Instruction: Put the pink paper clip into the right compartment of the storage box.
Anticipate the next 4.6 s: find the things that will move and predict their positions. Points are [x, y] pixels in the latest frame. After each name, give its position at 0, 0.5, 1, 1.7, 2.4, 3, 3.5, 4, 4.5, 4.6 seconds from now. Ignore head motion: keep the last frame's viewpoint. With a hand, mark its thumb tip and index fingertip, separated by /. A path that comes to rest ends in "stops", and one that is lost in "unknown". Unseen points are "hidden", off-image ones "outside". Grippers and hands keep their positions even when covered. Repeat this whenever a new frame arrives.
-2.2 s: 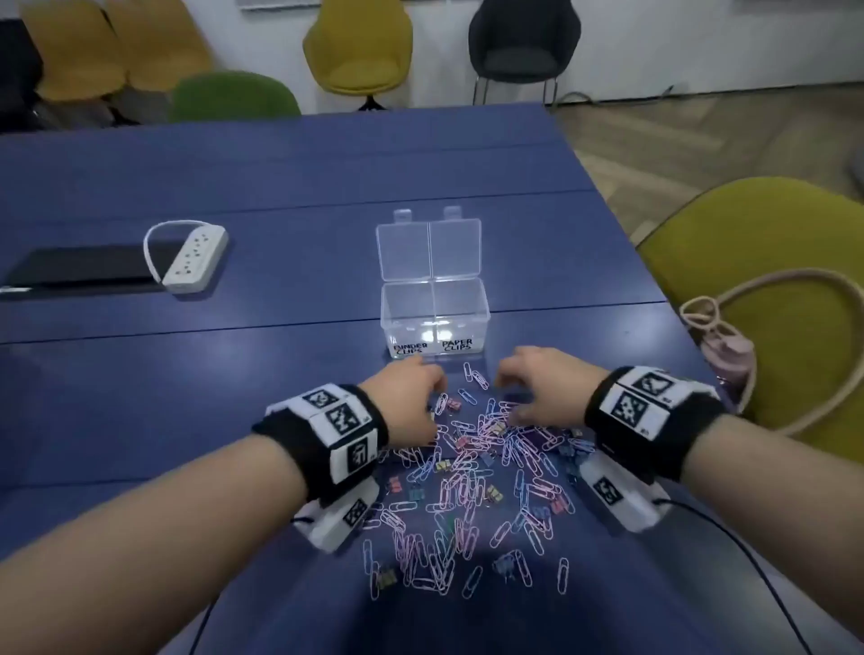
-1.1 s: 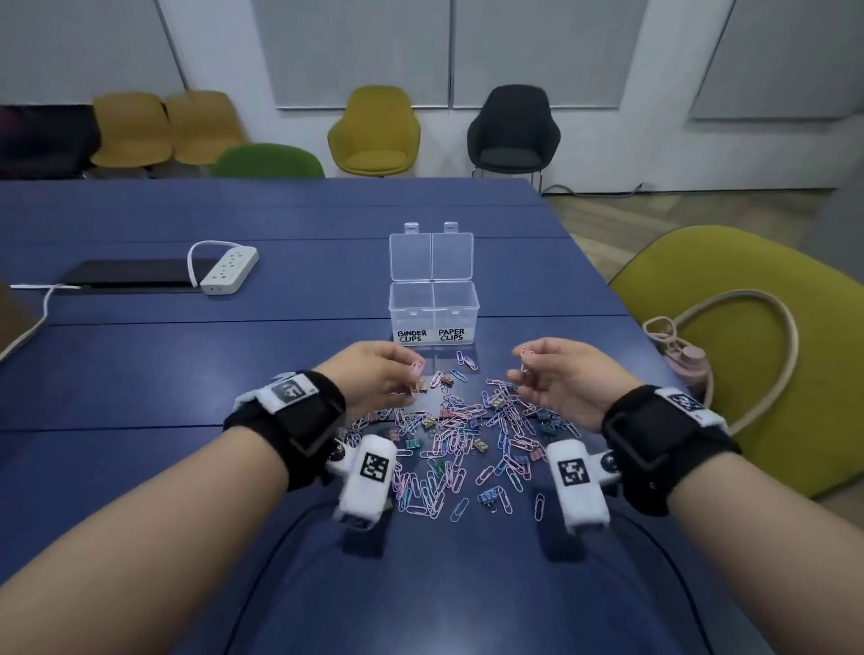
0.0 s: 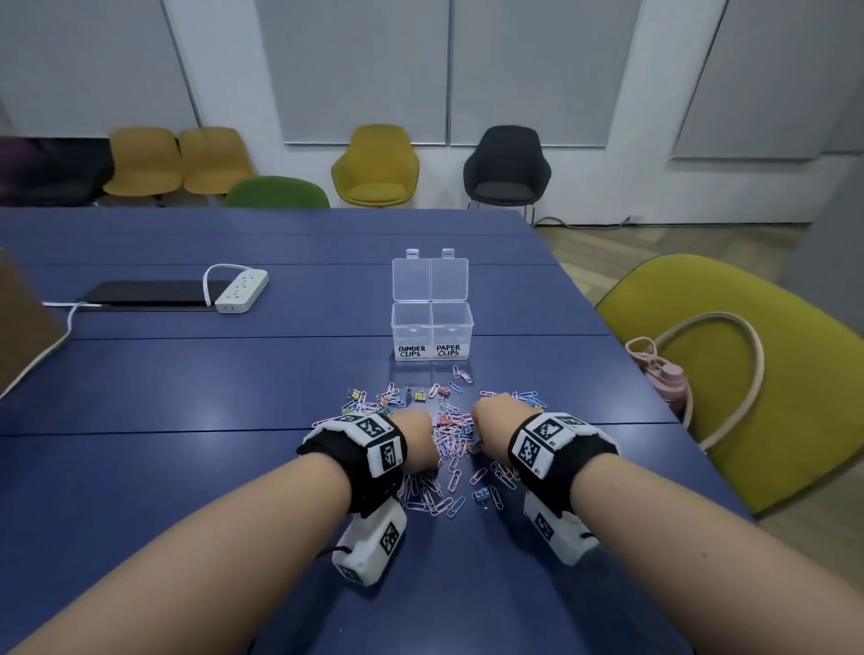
bunch of pink paper clips: hidden [410, 400] hidden hidden [343, 407] hidden hidden [408, 392] hidden hidden
bunch of pink paper clips: hidden [520, 401] hidden hidden [490, 382] hidden hidden [491, 380] hidden hidden
left hand: [433, 451]/[421, 455] [419, 384]/[427, 383] [458, 427]/[442, 431] [434, 410]/[425, 418] [362, 386]/[362, 389] [405, 434]/[392, 427] [399, 391]/[396, 391] [425, 387]/[426, 385] [455, 263]/[463, 278] [453, 264]/[464, 286]
right hand: [494, 434]/[491, 435] [517, 395]/[512, 383] [503, 414]/[521, 414] [502, 404]/[512, 400] [470, 383]/[488, 369] [458, 418]/[449, 423] [464, 397]/[470, 392] [480, 374]/[475, 372] [486, 299]/[490, 310] [480, 255]/[486, 275]

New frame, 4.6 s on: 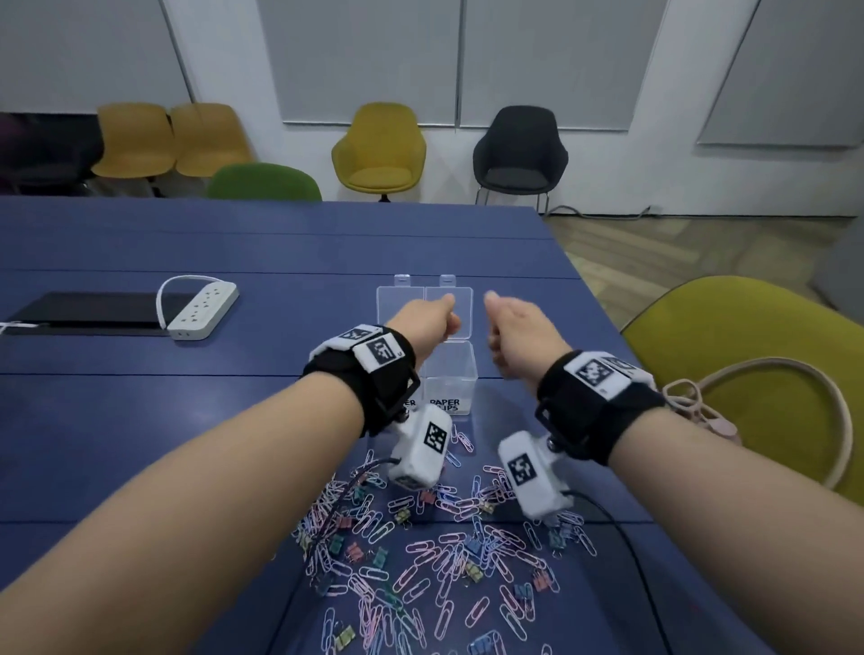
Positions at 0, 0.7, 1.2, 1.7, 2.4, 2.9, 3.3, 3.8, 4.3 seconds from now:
left hand: [452, 299]/[466, 330] [317, 479]/[314, 470] [331, 505]/[346, 487] [338, 479]/[346, 478] [337, 513]/[312, 509] [325, 501]/[314, 513] [328, 470]/[329, 470] [458, 528]/[435, 527] [429, 539]/[412, 547]
right hand: [487, 292]/[495, 324] [455, 374]/[465, 399] [459, 476]/[449, 467] [469, 493]/[453, 498] [434, 506]/[459, 504] [443, 511]/[448, 505] [497, 463]/[498, 462] [506, 552]/[518, 530] [499, 537]/[511, 539]

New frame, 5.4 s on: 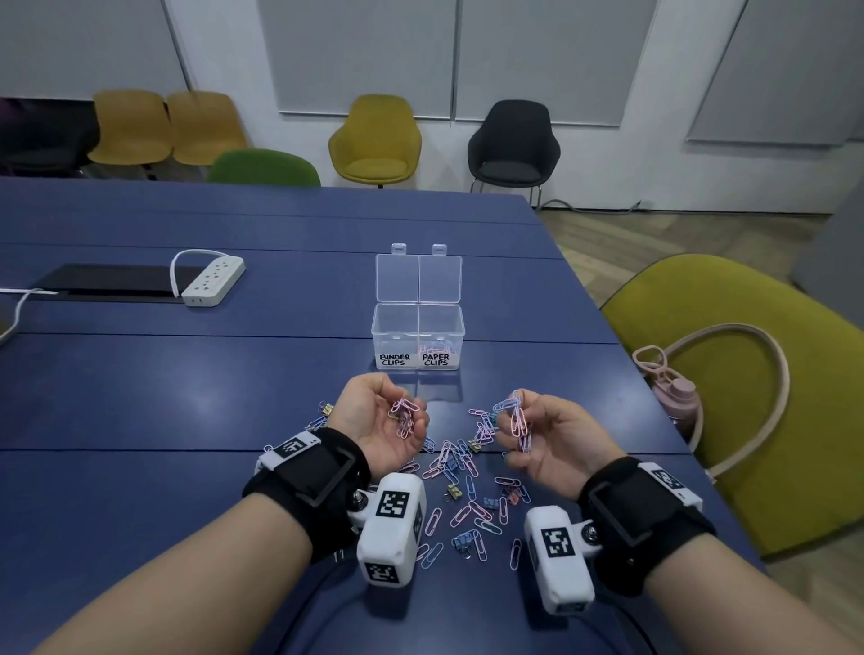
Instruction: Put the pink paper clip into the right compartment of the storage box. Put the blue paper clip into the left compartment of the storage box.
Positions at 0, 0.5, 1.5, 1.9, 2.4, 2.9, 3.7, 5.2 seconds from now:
bunch of pink paper clips: [404, 415] hidden hidden [429, 402] [414, 405] hidden hidden hidden
left hand: [406, 402]/[409, 401] [452, 398]/[447, 413] [443, 441]/[433, 444] [432, 401]/[431, 399] [430, 388]/[429, 385] [426, 265]/[428, 291] [398, 253]/[427, 284] [466, 435]/[450, 428]
right hand: [520, 421]/[519, 411] [496, 417]/[516, 412] [511, 428]/[511, 417] [500, 429]/[507, 426] [509, 397]/[522, 397] [487, 321]/[489, 339] [468, 251]/[455, 270] [506, 442]/[507, 430]

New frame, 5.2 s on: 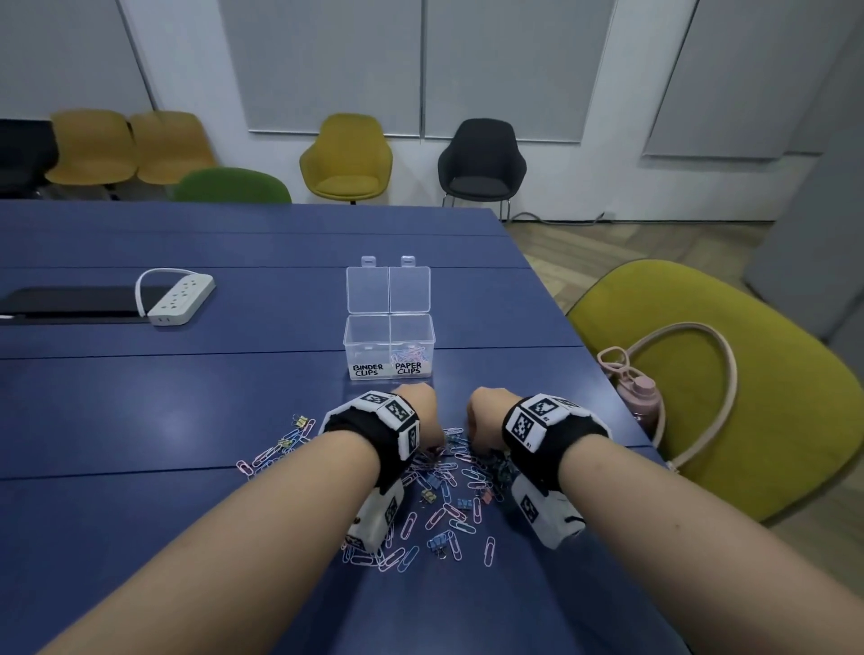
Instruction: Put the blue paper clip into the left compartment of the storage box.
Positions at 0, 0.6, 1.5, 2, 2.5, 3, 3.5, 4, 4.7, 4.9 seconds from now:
bunch of pink paper clips: hidden hidden hidden hidden [353, 433] hidden hidden hidden [345, 453] [336, 465]
bunch of pink paper clips: hidden [516, 422] hidden hidden [509, 426] hidden hidden hidden [468, 458] [467, 461]
left hand: [441, 440]/[425, 434] [432, 427]/[431, 426] [412, 468]/[402, 455] [406, 451]/[403, 455] [353, 424]/[357, 421] [419, 564]/[407, 508] [417, 528]/[406, 514] [416, 521]/[393, 519] [347, 440]/[351, 439] [344, 443]/[346, 443]
right hand: [479, 445]/[480, 433] [513, 411]/[508, 405] [477, 441]/[468, 442] [471, 446]/[473, 453] [500, 410]/[493, 402] [492, 554]/[471, 514] [447, 517]/[439, 495] [440, 505]/[446, 497] [461, 441]/[471, 442] [461, 441]/[457, 444]

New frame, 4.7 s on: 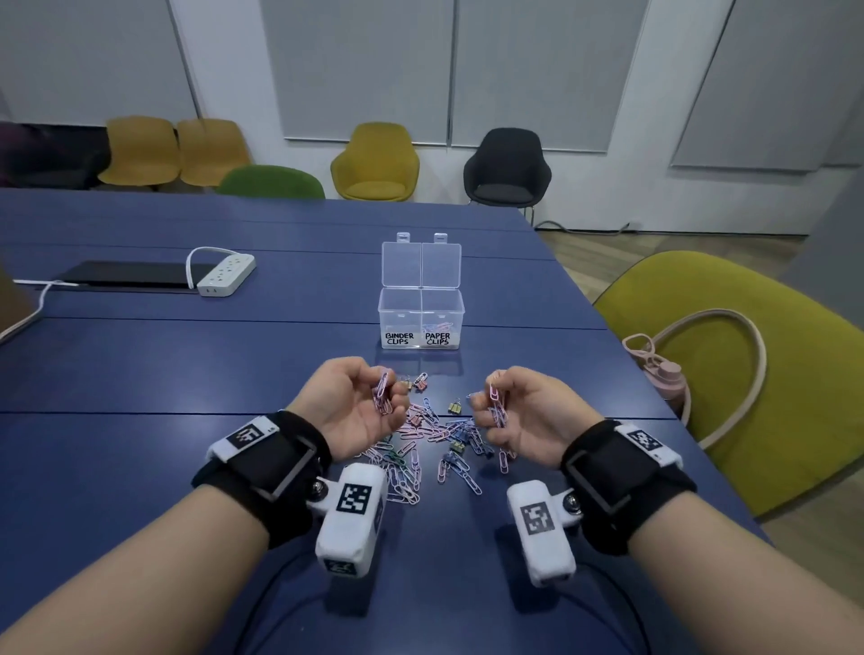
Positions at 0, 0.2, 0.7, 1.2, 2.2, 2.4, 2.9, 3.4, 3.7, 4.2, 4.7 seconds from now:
bunch of pink paper clips: [382, 393] [373, 403] hidden hidden [353, 406] [362, 401] hidden hidden hidden hidden hidden
bunch of pink paper clips: [497, 405] [495, 407] hidden hidden [462, 385] [456, 378] hidden hidden hidden hidden hidden
left hand: [384, 382]/[388, 380] [381, 384]/[383, 384] [413, 500]/[410, 472] [393, 474]/[389, 477] [367, 385]/[362, 386] [382, 383]/[385, 379] [435, 327]/[424, 335] [427, 245]/[448, 268] [399, 254]/[416, 275] [360, 387]/[364, 389] [359, 403]/[356, 390]
right hand: [489, 391]/[500, 390] [490, 389]/[486, 391] [444, 465]/[425, 460] [430, 479]/[414, 465] [450, 383]/[459, 382] [451, 379]/[454, 372] [459, 335]/[489, 352] [457, 232]/[464, 256] [437, 238]/[429, 265] [428, 372]/[428, 375] [392, 408]/[387, 402]

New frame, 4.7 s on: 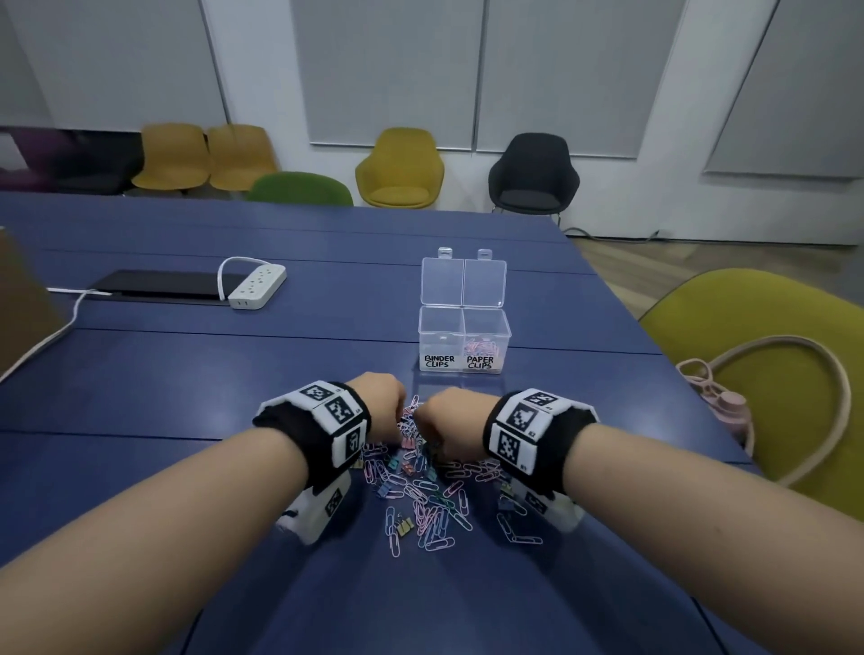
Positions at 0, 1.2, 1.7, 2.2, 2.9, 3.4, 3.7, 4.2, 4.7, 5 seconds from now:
left hand: [399, 434]/[395, 418] [394, 432]/[392, 432] [384, 401]/[396, 397] [364, 412]/[349, 415] [371, 448]/[378, 437] [393, 412]/[378, 418] [365, 378]/[371, 376] [367, 464]/[390, 453] [388, 459]/[386, 460] [383, 455]/[381, 463]
right hand: [437, 442]/[430, 434] [453, 442]/[445, 440] [455, 459]/[457, 451] [476, 390]/[466, 385] [422, 431]/[414, 427] [442, 413]/[454, 421] [475, 379]/[477, 378] [463, 429]/[467, 450] [456, 469]/[460, 467] [458, 472]/[466, 471]

